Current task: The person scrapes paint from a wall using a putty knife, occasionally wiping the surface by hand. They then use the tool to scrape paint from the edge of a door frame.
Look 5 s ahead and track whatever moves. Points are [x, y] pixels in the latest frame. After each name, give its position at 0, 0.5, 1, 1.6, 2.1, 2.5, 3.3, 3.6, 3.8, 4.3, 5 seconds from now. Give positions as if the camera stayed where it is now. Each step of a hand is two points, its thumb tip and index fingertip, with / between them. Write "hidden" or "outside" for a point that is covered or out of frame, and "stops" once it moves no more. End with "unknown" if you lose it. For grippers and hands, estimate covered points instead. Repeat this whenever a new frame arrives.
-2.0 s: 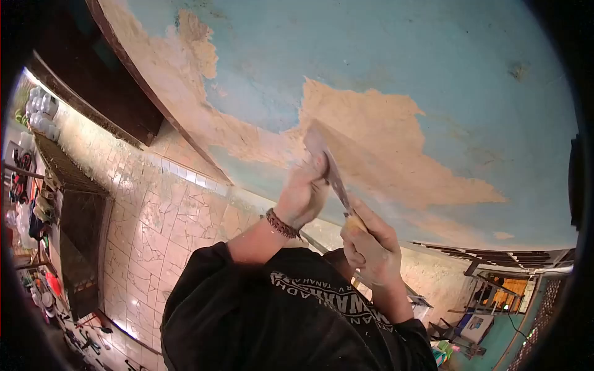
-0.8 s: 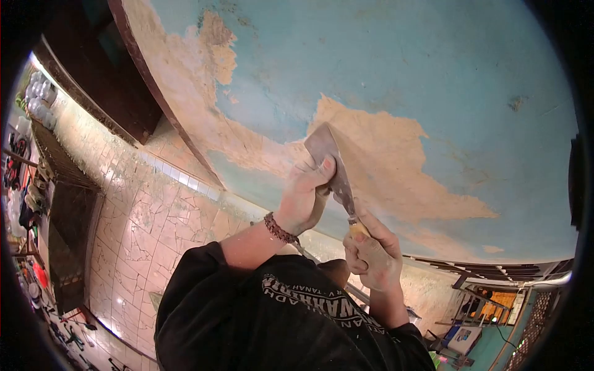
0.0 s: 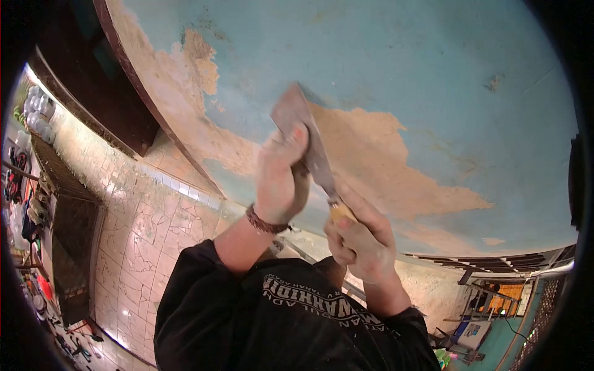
putty knife with wooden handle: [320, 165] [355, 188] [358, 193] [360, 191] [364, 191] [368, 194] [381, 203] [382, 201] [386, 209] [391, 199] [381, 200]
left hand: [299, 133]/[313, 130] [341, 146]/[349, 145] [351, 157]/[355, 154] [355, 148]/[357, 139] [360, 148]/[365, 146] [368, 156]/[371, 152] [388, 168]/[385, 166] [390, 172]/[386, 170] [392, 176]/[388, 170] [400, 166]/[394, 161] [389, 170]/[386, 165]
right hand: [341, 223]/[331, 177] [369, 239]/[360, 200] [370, 242]/[358, 204] [370, 239]/[362, 197] [369, 241]/[364, 198] [373, 247]/[368, 202] [382, 244]/[376, 209] [384, 244]/[377, 208] [389, 245]/[380, 210] [392, 243]/[382, 206] [383, 241]/[377, 205]

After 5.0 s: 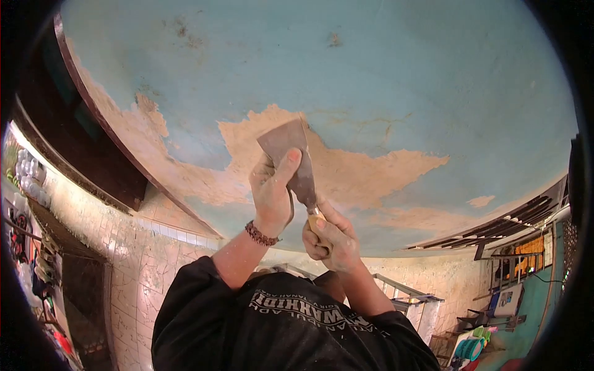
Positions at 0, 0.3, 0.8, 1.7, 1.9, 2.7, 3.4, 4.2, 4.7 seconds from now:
putty knife with wooden handle: [303, 183] [300, 182] [322, 210] [327, 201] [325, 198] [329, 201] [324, 190] [321, 193] [317, 187]
left hand: [293, 153]/[297, 152] [290, 152]/[293, 150] [319, 185]/[320, 186] [324, 179]/[321, 176] [323, 170]/[322, 168] [321, 175]/[321, 172] [315, 160]/[318, 159] [310, 162]/[311, 159] [309, 158]/[312, 154]
right hand: [320, 220]/[309, 191] [313, 221]/[307, 190] [328, 237]/[328, 215] [334, 230]/[334, 209] [328, 228]/[330, 206] [332, 228]/[334, 208] [328, 221]/[330, 200] [325, 227]/[327, 203] [322, 224]/[325, 197]

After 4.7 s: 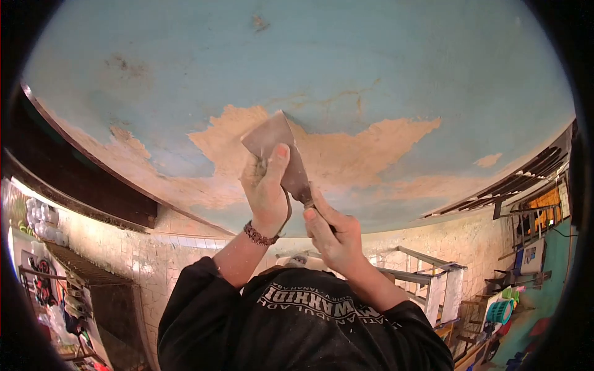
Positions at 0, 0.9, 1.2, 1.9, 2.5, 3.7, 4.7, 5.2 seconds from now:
putty knife with wooden handle: [296, 178] [285, 178] [283, 176] [320, 211] [319, 190] stops
left hand: [279, 151]/[284, 145] [268, 147]/[271, 136] [269, 144]/[271, 139] [314, 214]/[306, 221] [322, 190]/[337, 173] [325, 185]/[342, 173] [319, 176]/[339, 168] [319, 177]/[338, 168]
right hand: [310, 216]/[309, 186] [295, 214]/[296, 181] [293, 211]/[296, 179] [329, 239]/[330, 224] [332, 215]/[321, 195] [335, 213]/[321, 202] [331, 211]/[318, 196] [332, 214]/[320, 197]

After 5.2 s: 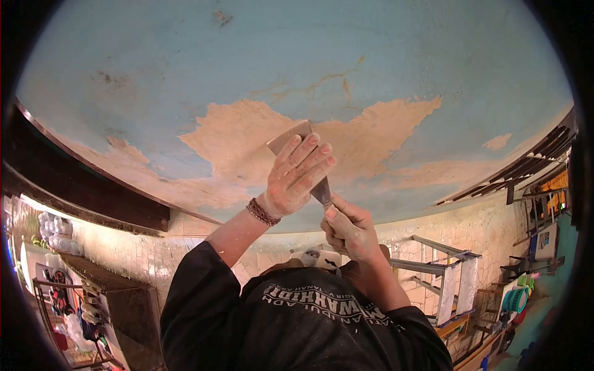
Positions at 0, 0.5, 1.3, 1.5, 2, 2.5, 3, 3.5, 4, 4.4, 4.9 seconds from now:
putty knife with wooden handle: [317, 184] [315, 181] [314, 182] [317, 184] [315, 181] [304, 173] [302, 171] [290, 166] [304, 175] [285, 168] [281, 178]
left hand: [315, 169]/[332, 158] [315, 169]/[331, 158] [310, 168]/[325, 154] [315, 173]/[331, 159] [306, 166]/[321, 155] [299, 158]/[314, 144] [299, 161]/[312, 145] [285, 152]/[302, 135] [293, 160]/[311, 147] [284, 154]/[301, 141] [273, 158]/[288, 146]
right hand: [330, 208]/[318, 191] [326, 208]/[316, 189] [326, 208]/[314, 189] [331, 210]/[320, 192] [325, 207]/[314, 187] [320, 204]/[310, 182] [316, 200]/[306, 179] [305, 198]/[294, 174] [319, 204]/[308, 183] [298, 201]/[289, 177] [291, 211]/[281, 184]

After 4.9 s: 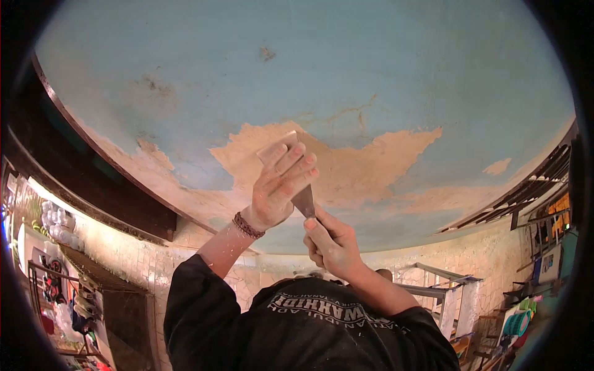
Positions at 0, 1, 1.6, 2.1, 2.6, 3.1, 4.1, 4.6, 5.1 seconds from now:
putty knife with wooden handle: [301, 194] [305, 213] [340, 202] [341, 199] [337, 193] [347, 198] [335, 193] stops
left hand: [295, 175]/[309, 166] [303, 198]/[316, 187] [335, 197]/[346, 184] [334, 195]/[345, 183] [329, 189]/[339, 177] [335, 191]/[348, 184] [328, 188]/[339, 179] [330, 184]/[340, 174] [325, 184]/[339, 174]
right hand: [307, 222]/[299, 199] [307, 246]/[303, 219] [351, 224]/[344, 209] [352, 222]/[344, 207] [347, 222]/[342, 206] [355, 219]/[349, 206] [344, 217]/[338, 201] [347, 215]/[341, 200] [344, 216]/[336, 202]

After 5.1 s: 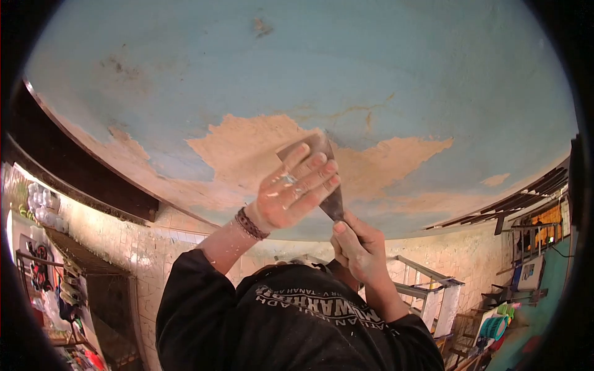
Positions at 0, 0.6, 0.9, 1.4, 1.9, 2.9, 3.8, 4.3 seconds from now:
putty knife with wooden handle: [329, 197] [334, 197] [333, 197] [314, 189] [322, 194] [290, 154] [419, 288] [436, 308]
left hand: [317, 189]/[335, 179] [326, 187]/[341, 180] [324, 185]/[338, 180] [306, 174]/[320, 168] [308, 177]/[326, 172] [297, 189]/[313, 183] [314, 152]/[282, 104] [355, 159]/[310, 102]
right hand: [337, 226]/[328, 208] [340, 226]/[336, 205] [336, 226]/[332, 205] [323, 221]/[320, 197] [331, 223]/[325, 201] [320, 230]/[317, 214] [425, 307]/[424, 313] [424, 308]/[423, 314]

